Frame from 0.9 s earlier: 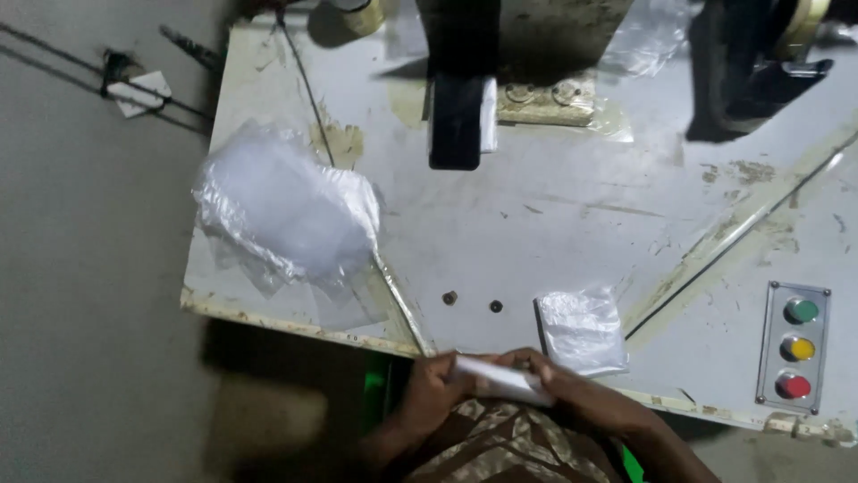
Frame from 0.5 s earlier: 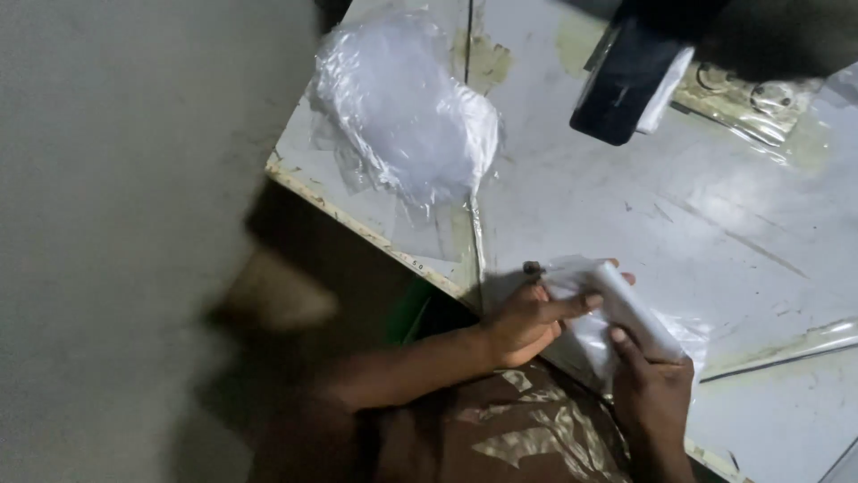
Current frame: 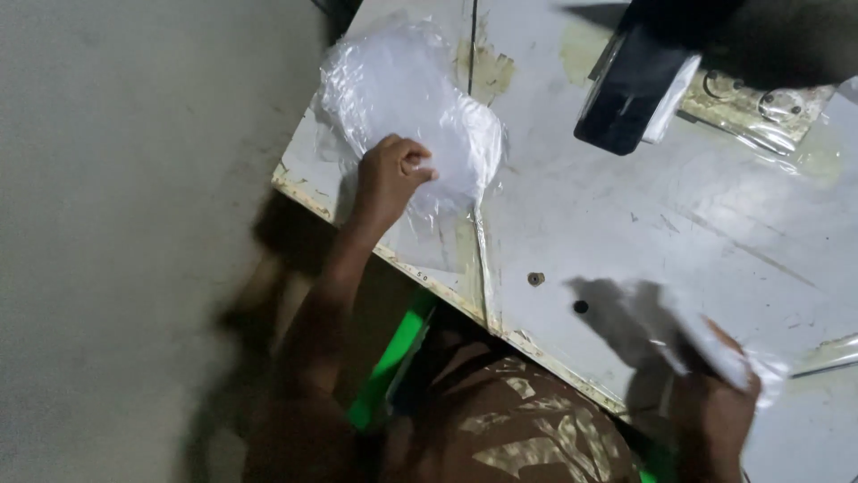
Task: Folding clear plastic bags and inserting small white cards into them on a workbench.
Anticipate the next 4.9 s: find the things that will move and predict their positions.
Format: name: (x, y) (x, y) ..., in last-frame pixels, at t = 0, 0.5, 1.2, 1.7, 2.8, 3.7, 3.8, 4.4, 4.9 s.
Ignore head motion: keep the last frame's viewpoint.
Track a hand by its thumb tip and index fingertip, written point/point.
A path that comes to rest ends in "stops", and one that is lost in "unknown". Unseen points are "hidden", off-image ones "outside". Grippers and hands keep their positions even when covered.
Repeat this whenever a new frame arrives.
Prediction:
folded white plastic stack: (708, 346) (599, 240) (618, 403) (752, 366) (667, 322) (603, 350) (605, 359) (683, 334) (653, 293)
clear plastic bag: (409, 141) (433, 152) (624, 359) (736, 347) (660, 316) (609, 342) (610, 352) (686, 332) (653, 293)
left hand: (441, 170)/(436, 162) (437, 174)/(449, 170) (622, 369)/(640, 363) (681, 370)/(705, 352) (629, 317)/(661, 266) (619, 325)/(626, 308) (611, 332)/(617, 328) (684, 304)/(722, 291) (616, 320)/(664, 314)
right hand: (684, 347)/(685, 319) (573, 264)/(592, 237) (673, 417)/(662, 385) (724, 392)/(759, 351) (712, 327)/(736, 293) (635, 351)/(641, 316) (629, 352)/(623, 333) (762, 314)/(783, 273) outside

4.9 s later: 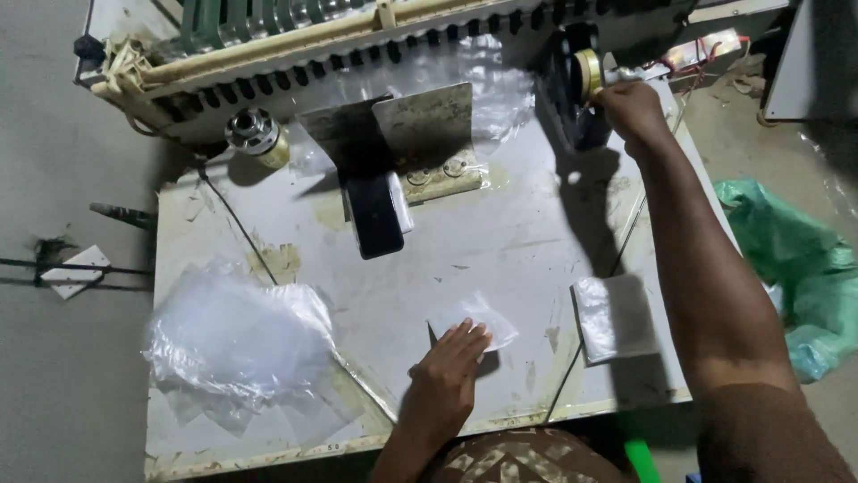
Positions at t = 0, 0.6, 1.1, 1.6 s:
folded white plastic stack: (475, 326) (510, 302) (609, 322) outside
clear plastic bag: (475, 326) (510, 302) (609, 322) outside
wrapped square white plastic packet: (614, 318) (614, 318) (727, 304) outside
left hand: (472, 362)/(490, 333) (523, 330)/(530, 318) (596, 298)/(608, 291) (628, 307)/(636, 265)
right hand: (603, 91)/(604, 101) (546, 282)/(550, 272) (623, 327)/(634, 317) (833, 296)/outside

